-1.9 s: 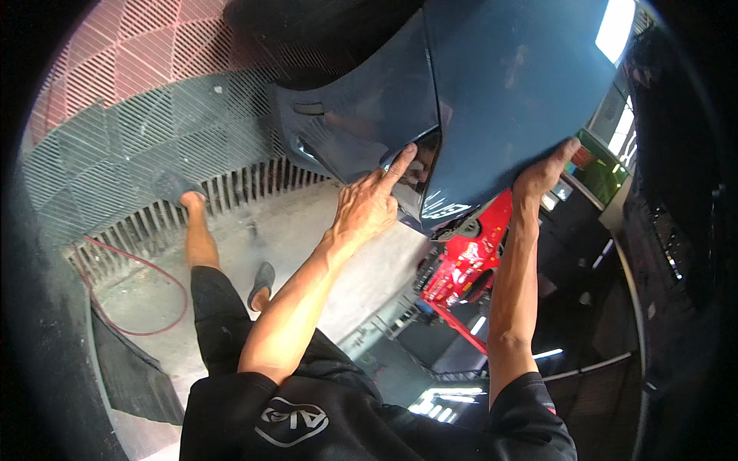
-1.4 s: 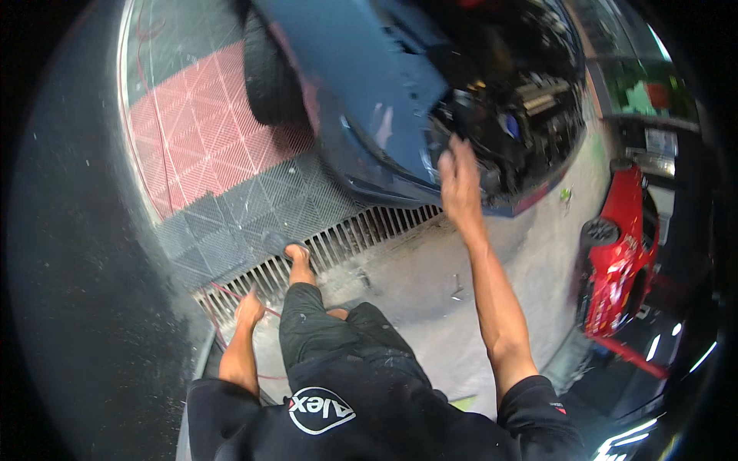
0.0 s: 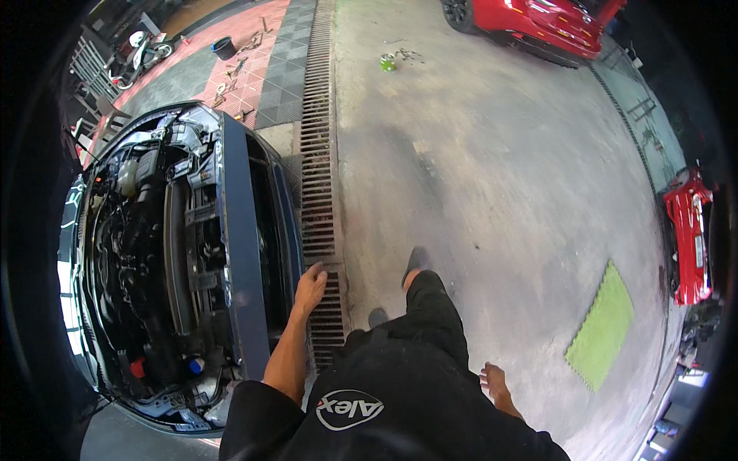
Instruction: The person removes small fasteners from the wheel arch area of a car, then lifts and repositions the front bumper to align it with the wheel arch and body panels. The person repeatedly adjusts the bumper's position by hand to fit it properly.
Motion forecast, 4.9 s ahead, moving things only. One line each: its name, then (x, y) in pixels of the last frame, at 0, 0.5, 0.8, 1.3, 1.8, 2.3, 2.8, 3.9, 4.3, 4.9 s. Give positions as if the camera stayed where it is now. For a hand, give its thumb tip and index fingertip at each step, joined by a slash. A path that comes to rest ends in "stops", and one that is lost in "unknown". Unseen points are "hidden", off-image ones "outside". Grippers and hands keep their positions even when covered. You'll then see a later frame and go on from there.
blue car fender panel: (167, 107) (167, 107) (167, 107) (167, 107) (167, 107) (152, 115) (153, 119) (160, 126) (165, 132) (168, 130)
left hand: (324, 275)/(321, 267) (339, 261)/(337, 263) (347, 217)/(344, 226) (218, 92)/(214, 98) (142, 127)/(137, 145) (142, 122)/(141, 137) (142, 120)/(140, 137) (148, 119)/(142, 139) stops
right hand: (486, 364)/(483, 365) (508, 190)/(507, 195) (447, 82)/(451, 87) (357, 63)/(364, 67) (248, 67)/(251, 71) (195, 97)/(194, 109) (185, 103)/(182, 115) (165, 128)/(172, 139) (161, 126)/(165, 139) (161, 124)/(164, 138)

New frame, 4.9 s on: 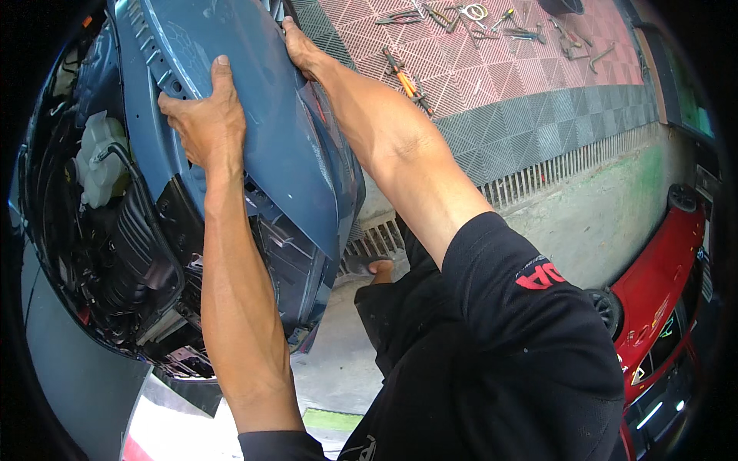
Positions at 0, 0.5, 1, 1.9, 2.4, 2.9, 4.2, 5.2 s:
blue car fender panel: (259, 81) (270, 87) (271, 92) (213, 45) (211, 26) (213, 28) (235, 54) (216, 59)
left hand: (227, 59)/(158, 101) (233, 52)/(159, 94) (231, 54)/(158, 95) (222, 63)/(163, 102) (204, 54)/(157, 96) (207, 43)/(160, 85) (202, 48)/(168, 76) (193, 48)/(174, 76)
right hand: (282, 16)/(261, 40) (286, 11)/(263, 32) (287, 19)/(267, 39) (287, 27)/(268, 47) (270, 8)/(259, 31) (275, 9)/(270, 35) (295, 22)/(269, 52) (285, 53)/(279, 67)

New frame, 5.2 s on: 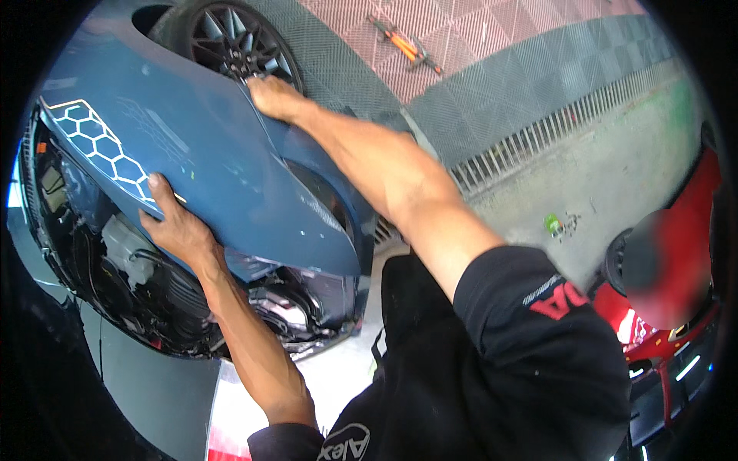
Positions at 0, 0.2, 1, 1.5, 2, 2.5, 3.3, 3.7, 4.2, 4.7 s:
blue car fender panel: (184, 133) (189, 132) (202, 128) (200, 126) (206, 123) (213, 131) (207, 161) (261, 188) (232, 79) (232, 79)
blue front bumper: (329, 167) (329, 167) (311, 152) (307, 156) (302, 167) (295, 172) (302, 154) (311, 169) (359, 247) (348, 194)
left hand: (153, 170)/(154, 177) (155, 167)/(156, 178) (140, 213)/(141, 208) (144, 228)/(149, 219) (146, 237)/(149, 229) (140, 238)/(137, 238) (153, 215)/(163, 215) (189, 198)/(164, 226) (514, 263)/(508, 270) (438, 163)/(428, 183)
right hand: (254, 80)/(256, 89) (257, 77)/(260, 92) (325, 135)/(329, 121) (315, 131)/(316, 122) (320, 124)/(319, 119) (326, 122)/(320, 119) (331, 201)/(312, 134) (341, 180)/(319, 113) (330, 170)/(302, 108) (294, 126)/(279, 103)

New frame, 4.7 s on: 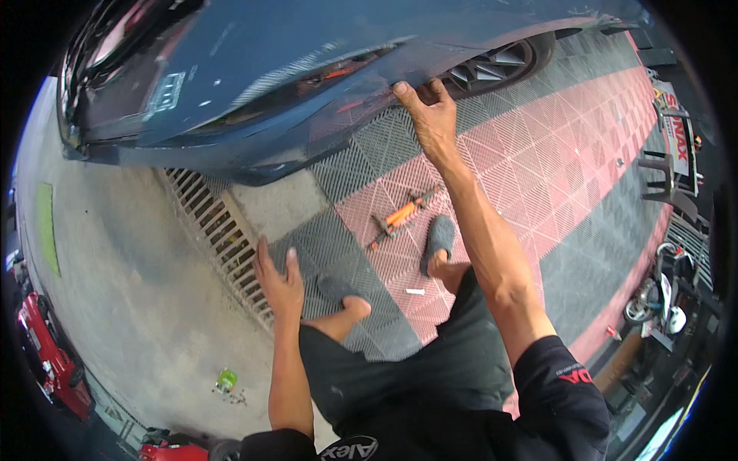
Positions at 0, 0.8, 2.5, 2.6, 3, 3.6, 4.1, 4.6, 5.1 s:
blue front bumper: (311, 133) (324, 121) (359, 104) (355, 109) (356, 83) (363, 83) (353, 81) (331, 103) (329, 106)
left hand: (291, 256)/(262, 243) (318, 135)/(279, 123) (362, 70)/(340, 32) (361, 85)/(339, 54) (345, 90)/(289, 92) (338, 92)/(289, 87) (349, 78)/(309, 59) (298, 80)/(223, 72) (283, 81)/(196, 96)
right hand: (393, 84)/(411, 78) (390, 71)/(389, 37) (453, 39)/(409, 22) (457, 36)/(408, 21) (480, 37)/(425, 17) (480, 36)/(431, 21) (483, 32)/(436, 10) (482, 30)/(442, 6) (485, 32)/(447, 7)

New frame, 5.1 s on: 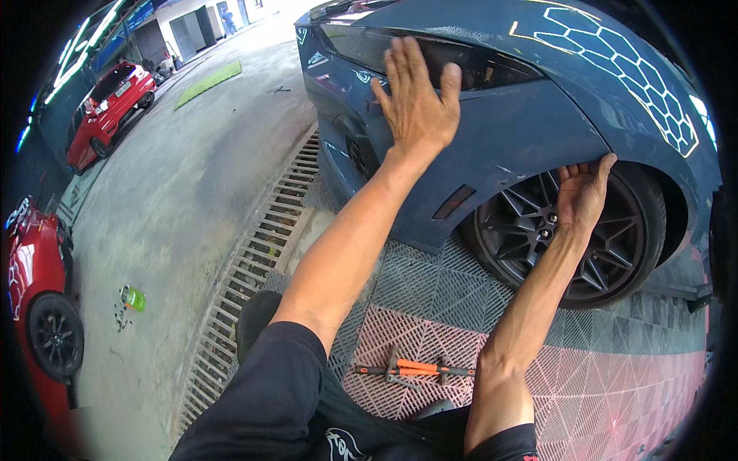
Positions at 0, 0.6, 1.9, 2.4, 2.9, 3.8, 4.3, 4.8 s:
blue front bumper: (467, 144) (475, 138) (425, 133) (426, 140) (382, 134) (380, 130) (376, 132) (383, 136)
left hand: (457, 70)/(403, 40) (536, 69)/outside (565, 129)/(542, 83) (565, 117)/(546, 82) (462, 151)/(453, 114) (413, 102)/(388, 123) (407, 103)/(392, 132) (409, 111)/(392, 137)
right hand: (614, 158)/(591, 138) (616, 159)/(581, 138) (612, 157)/(580, 139) (610, 154)/(586, 139) (620, 186)/(607, 178) (430, 116)/(468, 146) (435, 121)/(477, 162) (439, 127)/(476, 164)

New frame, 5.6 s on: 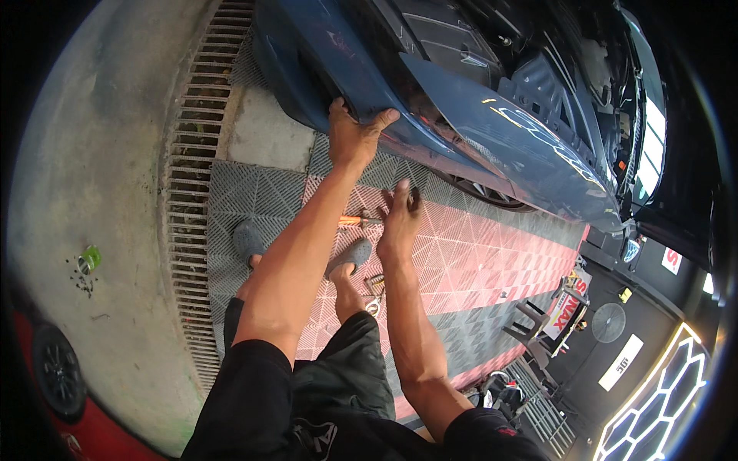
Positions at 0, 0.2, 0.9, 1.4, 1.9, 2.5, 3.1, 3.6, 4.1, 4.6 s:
blue front bumper: (352, 81) (348, 83) (428, 117) (397, 88) (334, 57) (334, 57) (334, 57) (313, 5) (320, 4) (329, 17)
left hand: (397, 111)/(349, 98) (382, 109)/(332, 114) (401, 108)/(357, 122) (414, 108)/(356, 120) (363, 167)/(318, 171) (169, 207)/(160, 212) outside outside outside outside
right hand: (405, 183)/(414, 189) (383, 240)/(396, 231) (487, 59)/(504, 21) (496, 51)/(506, 23) (490, 69)/(500, 48) (469, 88)/(489, 65) (397, 41)/(412, 42) outside outside outside

